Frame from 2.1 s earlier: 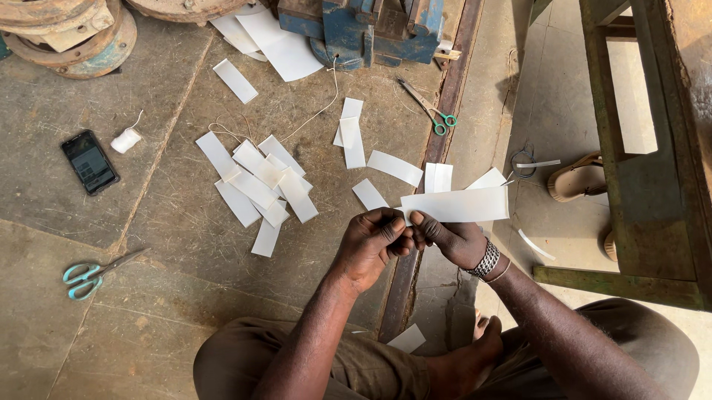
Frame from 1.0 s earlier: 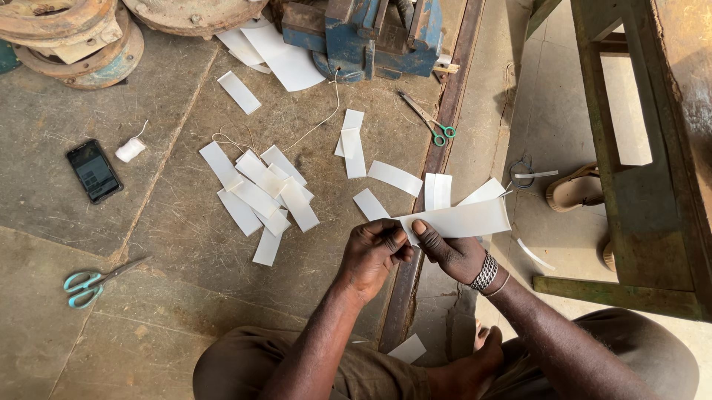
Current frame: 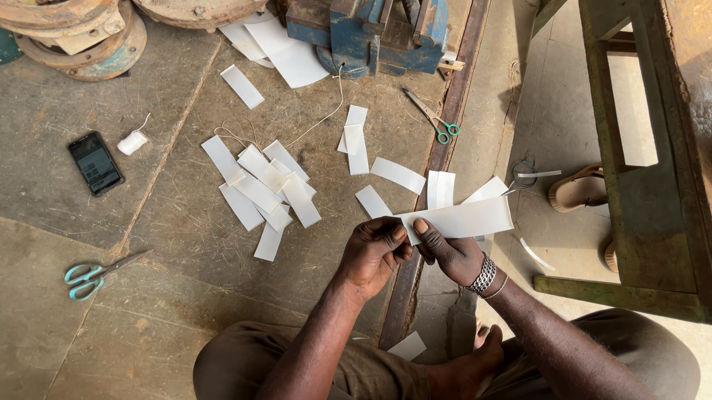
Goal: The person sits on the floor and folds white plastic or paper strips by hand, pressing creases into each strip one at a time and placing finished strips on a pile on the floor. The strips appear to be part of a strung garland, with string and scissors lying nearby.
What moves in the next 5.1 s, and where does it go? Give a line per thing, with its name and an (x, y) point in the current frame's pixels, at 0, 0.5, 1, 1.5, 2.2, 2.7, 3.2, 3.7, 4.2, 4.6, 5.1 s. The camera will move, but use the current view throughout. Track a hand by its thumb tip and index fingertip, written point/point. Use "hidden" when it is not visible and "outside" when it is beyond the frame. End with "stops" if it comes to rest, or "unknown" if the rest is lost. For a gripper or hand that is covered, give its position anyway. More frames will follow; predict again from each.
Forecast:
white plastic strip: (457, 221) (454, 236) (454, 228) (448, 223) (438, 230) (436, 235) (438, 237) (443, 232) (445, 232) (453, 230) (450, 228)
left hand: (399, 228)/(405, 228) (402, 230)/(403, 231) (396, 226)/(401, 223) (397, 220)/(403, 232) (381, 219)/(392, 234) (386, 225)/(394, 245) (395, 230)/(408, 242) (402, 234)/(413, 248) stops
right hand: (421, 226)/(415, 245) (417, 234)/(410, 248) (416, 230)/(410, 246) (414, 225)/(411, 249) (410, 231)/(407, 254) (408, 233)/(401, 254) (411, 231)/(407, 247) (420, 226)/(413, 243) (423, 224)/(416, 240) stops

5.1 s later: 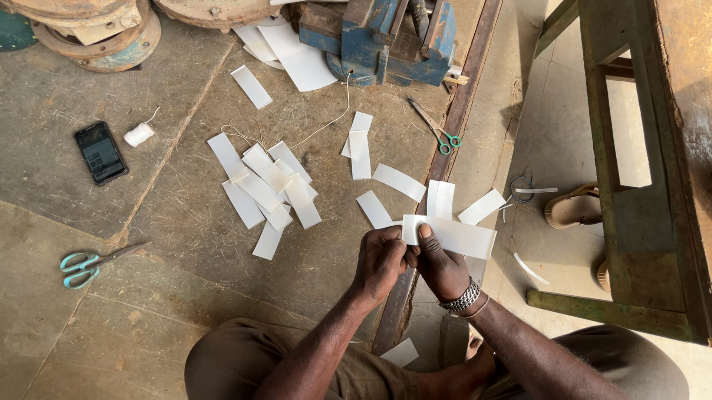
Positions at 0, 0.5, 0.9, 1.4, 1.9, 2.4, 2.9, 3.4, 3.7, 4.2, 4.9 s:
white plastic strip: (449, 236) (400, 204) (312, 171) stops
white plastic strip: (482, 208) (482, 208) (487, 205) (417, 202) (401, 201) (450, 221) (450, 219) (451, 225) (451, 233) (455, 221) (463, 246)
left hand: (403, 242)/(414, 253) (363, 210)/(371, 215) (314, 196)/(309, 186) (389, 218)/(379, 194) (368, 208)/(370, 200) (401, 234)/(403, 235) (403, 236)/(405, 238) (405, 242)/(407, 243) (405, 240)/(406, 243) (403, 237)/(407, 240) (412, 245)/(415, 246)
right hand: (427, 228)/(417, 247) (387, 234)/(384, 258) (446, 217)/(464, 182) (427, 224)/(422, 201) (430, 224)/(456, 203) (414, 223)/(406, 233) (415, 232)/(404, 229) (415, 243)/(407, 237) (414, 244)/(404, 243) (415, 236)/(403, 237) (423, 246)/(424, 234)

